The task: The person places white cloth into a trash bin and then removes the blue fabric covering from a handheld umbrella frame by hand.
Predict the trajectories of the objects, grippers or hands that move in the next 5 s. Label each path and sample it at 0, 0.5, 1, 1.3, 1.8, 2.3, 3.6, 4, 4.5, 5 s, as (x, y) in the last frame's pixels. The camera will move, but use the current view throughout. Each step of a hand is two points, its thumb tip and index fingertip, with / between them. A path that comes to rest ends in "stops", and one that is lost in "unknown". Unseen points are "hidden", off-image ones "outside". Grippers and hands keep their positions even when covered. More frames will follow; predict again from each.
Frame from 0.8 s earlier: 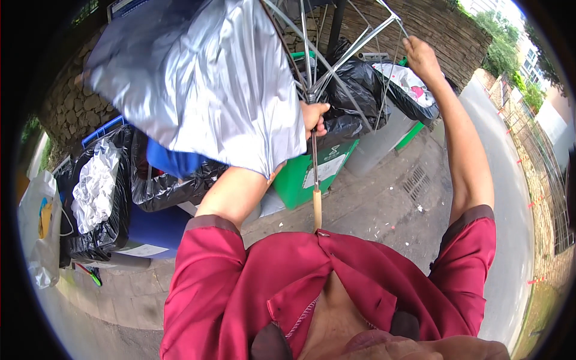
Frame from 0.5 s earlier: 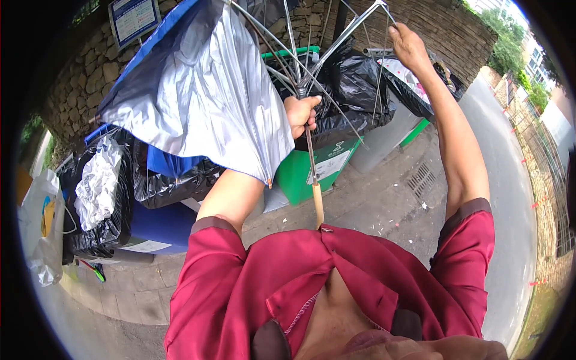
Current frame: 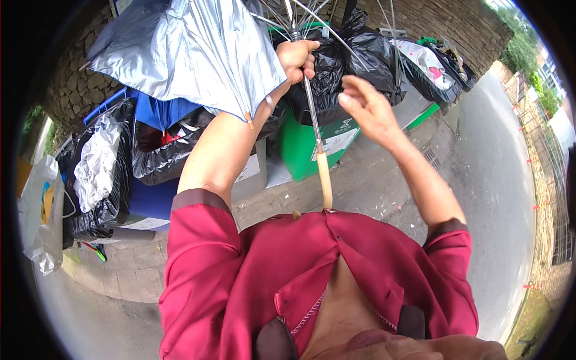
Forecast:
metal umbrella frame with curved handle: (298, 40) (310, 68) (313, 94) (307, 96) (283, 91) (279, 71) (273, 57) (265, 70) (227, 76) (233, 75)
blue and silver umbrella fabric: (198, 56) (234, 67) (256, 88) (250, 91) (229, 91) (216, 75) (202, 80) (178, 95) (147, 102) (148, 103)
left hand: (317, 44)/(309, 49) (323, 87)/(322, 93) (323, 108)/(325, 122) (317, 109)/(319, 125) (305, 116)/(308, 130) (309, 144)/(308, 145) (179, 80)/(159, 70) (132, 92)/(118, 70) (247, 84)/(243, 81) (244, 71)/(240, 68)
right hand: (344, 86)/(347, 69) (310, 53)/(302, 62) (307, 77)/(304, 87) (298, 85)/(301, 95) (279, 91)/(279, 95) (264, 86)/(265, 93) (267, 91)/(278, 93) (259, 103)/(271, 104) (238, 118)/(243, 119) (251, 123)/(255, 118)

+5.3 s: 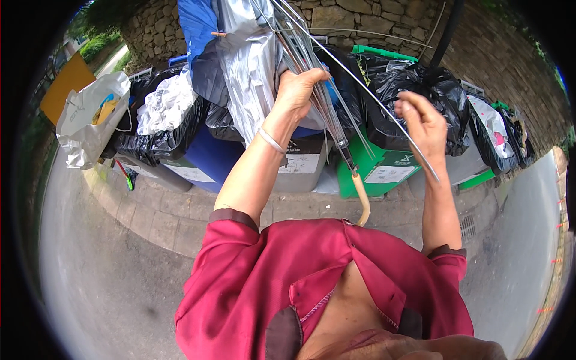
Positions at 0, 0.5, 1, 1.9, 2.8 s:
metal umbrella frame with curved handle: (315, 81) (319, 85) (322, 92) (359, 82) (337, 85)
blue and silver umbrella fabric: (236, 67) (232, 69) (239, 65) (258, 55) (253, 70)
left hand: (326, 73)/(324, 69) (328, 76)/(330, 73) (331, 84)/(330, 81) (321, 95)/(302, 71) (243, 23)/(240, 22)
right hand: (404, 105)/(399, 97) (331, 108)/(341, 67) (324, 139)/(327, 109) (351, 111)/(354, 109) (340, 108)/(347, 106)

